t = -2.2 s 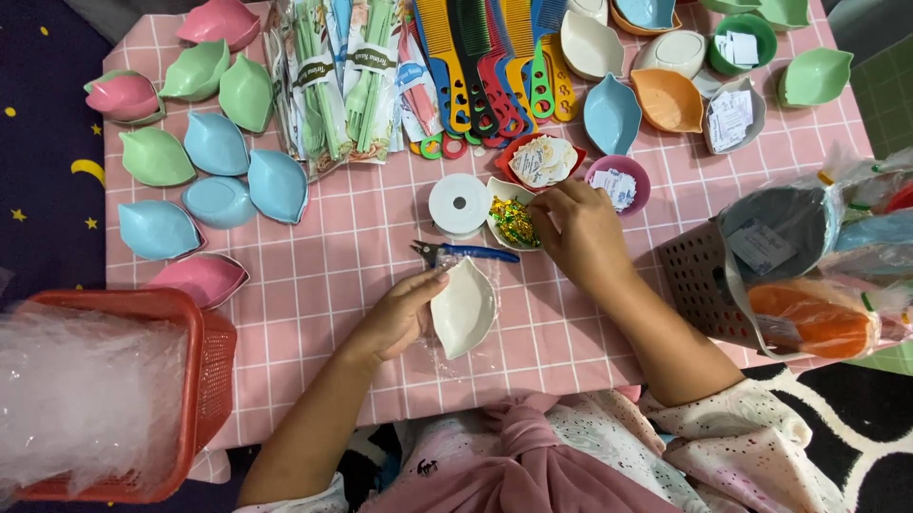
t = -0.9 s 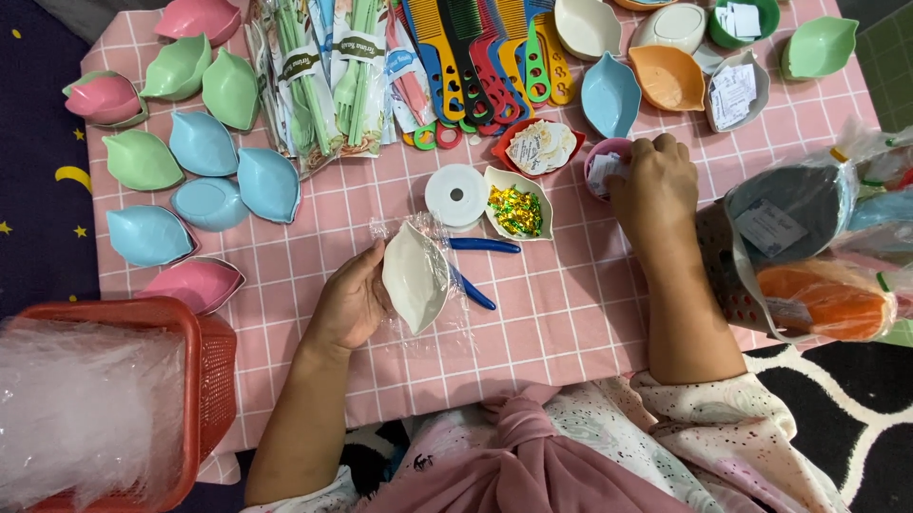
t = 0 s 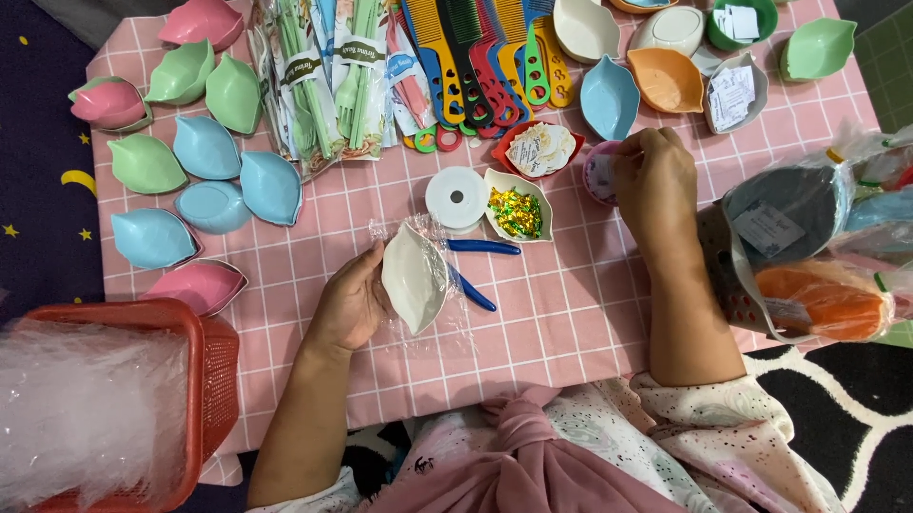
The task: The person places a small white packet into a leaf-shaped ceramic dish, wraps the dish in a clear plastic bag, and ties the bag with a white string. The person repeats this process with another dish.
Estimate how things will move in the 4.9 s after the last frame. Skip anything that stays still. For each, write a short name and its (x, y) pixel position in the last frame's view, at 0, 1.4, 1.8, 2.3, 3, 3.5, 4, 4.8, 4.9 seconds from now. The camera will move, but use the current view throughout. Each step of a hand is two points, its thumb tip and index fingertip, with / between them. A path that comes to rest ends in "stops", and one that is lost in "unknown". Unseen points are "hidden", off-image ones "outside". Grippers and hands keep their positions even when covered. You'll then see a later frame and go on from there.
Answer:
cream leaf-shaped dish: (414, 276) (480, 310) (477, 307) (475, 304) (455, 326) (459, 308) (464, 288) (466, 308) (473, 304)
clear plastic bag: (421, 288) (478, 310) (474, 312) (470, 314) (446, 332) (450, 318) (461, 291) (465, 298) (470, 294)
small white printed label: hidden (488, 263) (474, 303) (471, 305) (466, 313) (460, 302) (459, 280) (461, 301) (471, 293)
left hand: (374, 242)/(406, 243) (465, 290)/(466, 249) (448, 275)/(466, 252) (454, 276)/(477, 248) (453, 290)/(474, 285) (440, 276)/(462, 267) (428, 261)/(453, 227) (441, 276)/(462, 235) (455, 287)/(468, 248)
right hand: (622, 162)/(623, 155) (495, 251)/(485, 243) (475, 271)/(477, 269) (468, 301)/(489, 280) (485, 348)/(477, 318) (472, 349)/(476, 287) (488, 273)/(491, 262) (483, 283)/(481, 277) (486, 278)/(483, 271)

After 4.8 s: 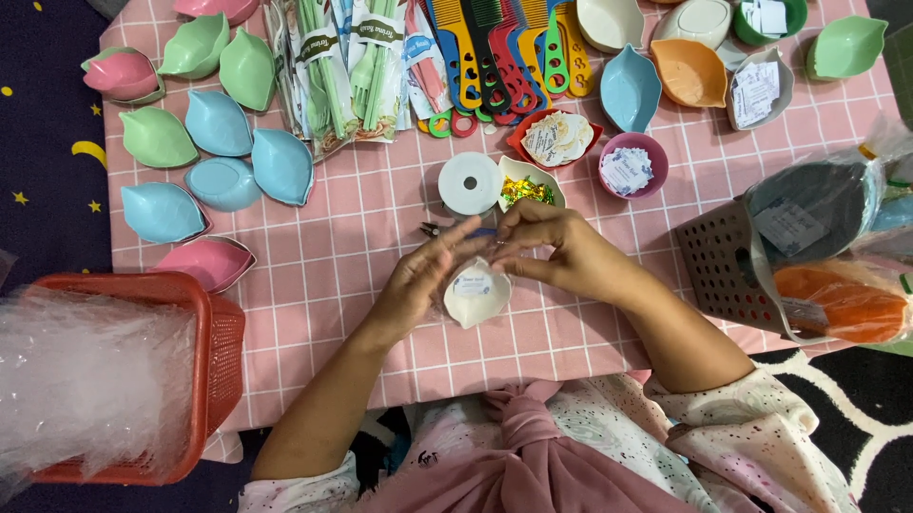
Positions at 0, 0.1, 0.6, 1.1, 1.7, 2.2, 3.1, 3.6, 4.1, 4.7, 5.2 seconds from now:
cream leaf-shaped dish: (476, 292) (484, 289) (477, 289) (471, 326) (456, 335) (453, 341) (474, 337) (471, 335) (469, 342) (474, 338) (484, 325)
clear plastic bag: (476, 282) (481, 279) (477, 276) (478, 315) (464, 323) (462, 328) (474, 325) (472, 322) (474, 326) (491, 317) (494, 311)
small white printed label: (472, 285) (482, 278) (476, 281) (468, 319) (456, 327) (452, 334) (465, 331) (465, 328) (464, 335) (473, 337) hidden
left hand: (452, 259)/(474, 219) (466, 271)/(479, 233) (463, 265)/(479, 240) (473, 293)/(491, 284) (471, 296)/(467, 320) (473, 294)/(484, 278) (475, 282)/(482, 286) (477, 277)/(484, 277) (478, 277)/(487, 280) (498, 300)/(491, 270) (482, 283)/(492, 275)
right hand: (495, 268)/(494, 261) (499, 263)/(496, 256) (506, 244)/(504, 235) (497, 288)/(484, 256) (494, 273)/(481, 273) (485, 283)/(475, 293) (489, 292)/(486, 284) (495, 290)/(492, 275) (491, 284)/(476, 264) (495, 275)/(490, 271) (501, 285)/(497, 279)

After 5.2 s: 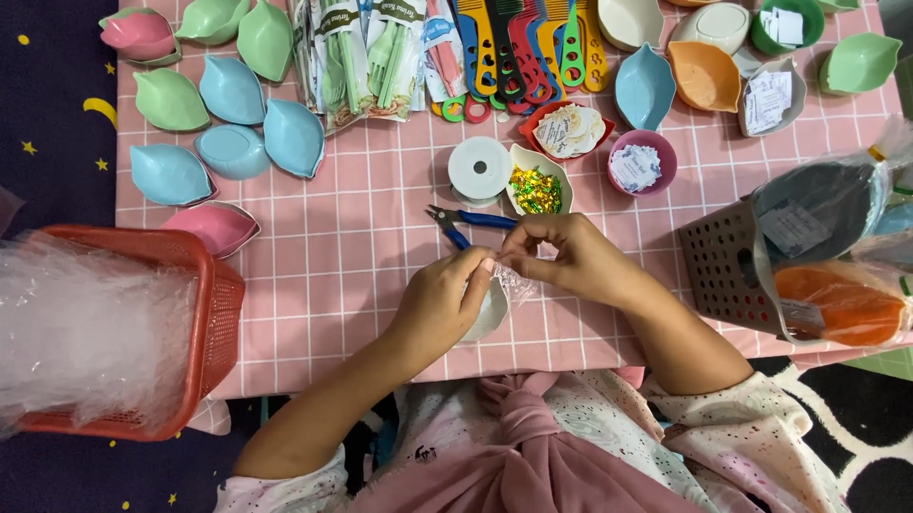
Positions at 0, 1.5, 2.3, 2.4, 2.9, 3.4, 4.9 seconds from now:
cream leaf-shaped dish: (485, 308) (489, 294) (507, 297) (505, 297) (511, 290) (520, 278) (504, 303)
clear plastic bag: (496, 295) (501, 282) (508, 287) (507, 286) (513, 283) (521, 268) (506, 293)
small white printed label: hidden hidden (505, 290) (504, 290) (506, 280) (517, 265) (494, 297)
left hand: (486, 267)/(496, 260) (501, 257)/(502, 248) (492, 257)/(492, 256) (490, 256)/(490, 257) (490, 252)/(491, 249) (503, 224)/(511, 226) (536, 239)/(541, 229)
right hand: (505, 269)/(502, 262) (511, 249)/(507, 237) (506, 258)/(498, 253) (509, 255)/(502, 246) (512, 262)/(505, 217) (527, 238)/(530, 190) (544, 244)/(535, 219)

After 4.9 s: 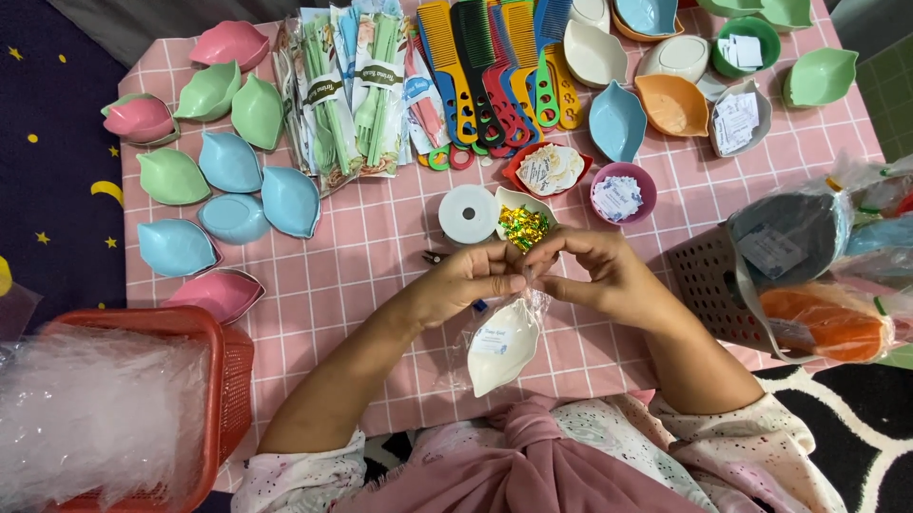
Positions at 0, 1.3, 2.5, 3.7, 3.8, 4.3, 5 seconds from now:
cream leaf-shaped dish: (502, 346) (511, 319) (515, 325) (518, 312) (517, 307) (519, 304) (530, 308)
clear plastic bag: (504, 336) (509, 319) (514, 318) (521, 308) (520, 303) (522, 299) (534, 305)
small white printed label: (492, 342) (502, 313) (511, 317) hidden hidden (515, 302) (533, 312)
left hand: (527, 280)/(531, 270) (507, 251)/(514, 240) (515, 257)/(513, 240) (528, 278)/(533, 266) (524, 266)/(532, 258) (513, 261)/(515, 261) (525, 270)/(528, 245)
right hand: (535, 288)/(523, 265) (525, 272)/(522, 268) (525, 263)/(527, 245) (539, 271)/(535, 256) (539, 278)/(535, 251) (524, 277)/(517, 274) (531, 270)/(535, 241)

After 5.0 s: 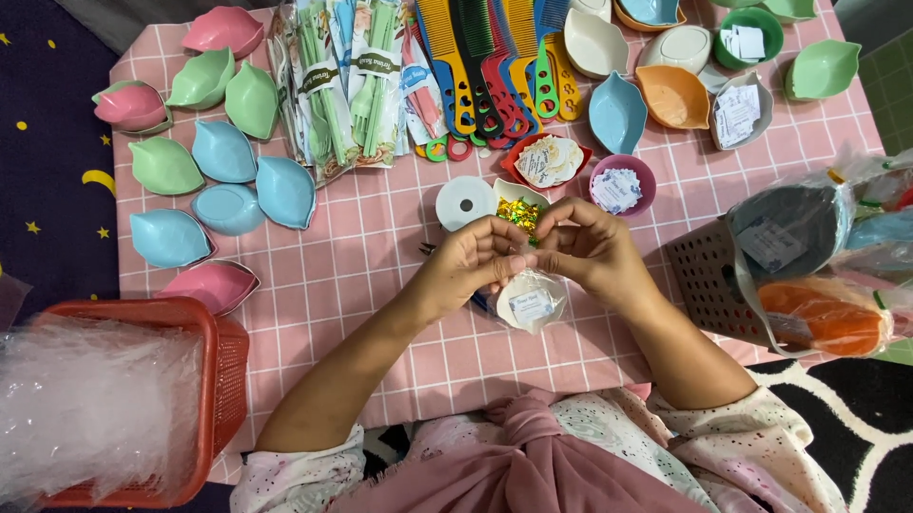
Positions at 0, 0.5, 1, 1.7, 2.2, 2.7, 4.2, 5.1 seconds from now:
cream leaf-shaped dish: (528, 301) (514, 312) (500, 322) (481, 303) (448, 302) (472, 303) (501, 288) (508, 282)
clear plastic bag: (532, 298) (512, 308) (501, 317) (481, 297) (447, 299) (470, 298) (496, 282) (505, 282)
small white printed label: (531, 305) (508, 320) (490, 337) (476, 313) (447, 309) (475, 313) (509, 297) (520, 281)
green metallic twist tie: hidden hidden hidden hidden hidden (522, 227) (483, 264) (486, 260)
left hand: (523, 262)/(526, 237) (537, 272)/(542, 263) (535, 265)/(545, 291) (483, 268)/(503, 267) (447, 269)/(465, 272) (454, 268)/(466, 275) (475, 259)/(483, 258) (486, 267)/(488, 248)
right hand: (529, 263)/(533, 233) (526, 257)/(523, 247) (528, 258)/(524, 256) (546, 218)/(542, 208) (522, 220)/(520, 213) (526, 228)/(522, 226) (488, 277)/(487, 272) (492, 259)/(490, 258)

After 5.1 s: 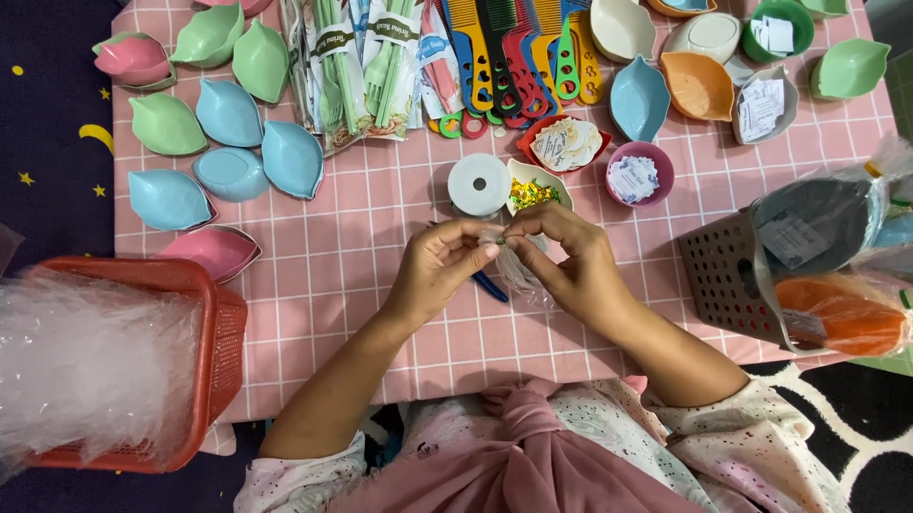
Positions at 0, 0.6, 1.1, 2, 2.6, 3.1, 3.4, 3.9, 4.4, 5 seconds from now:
cream leaf-shaped dish: (522, 264) (530, 261) (528, 260) (505, 269) (503, 252) (502, 253) (496, 250) (491, 243) (497, 245) (487, 237)
clear plastic bag: (519, 264) (524, 258) (523, 258) (503, 261) (500, 250) (496, 248) (491, 245) (486, 239) (489, 239) (480, 232)
small white printed label: (534, 263) (543, 253) hidden hidden (513, 267) (516, 263) (518, 255) (519, 255) (521, 252) hidden
green metallic twist tie: (501, 239) (503, 236) (501, 235) (504, 241) (474, 218) (466, 222) (459, 227) (453, 220) stops
left hand: (500, 247)/(503, 228) (498, 244)/(497, 230) (494, 241)/(496, 223) (495, 235)/(497, 229) (467, 219)/(474, 212) (460, 228)/(460, 202) (458, 232)/(449, 220) (451, 218)/(441, 210) (456, 235)/(463, 214) (448, 220)/(449, 208)
right hand: (508, 238)/(506, 237) (506, 237)/(512, 234) (501, 242)/(501, 228) (504, 250)/(505, 239) (490, 300)/(515, 196) (494, 286)/(514, 210) (492, 281)/(507, 209) (493, 268)/(507, 210) (493, 274)/(510, 213) (493, 261)/(496, 216)

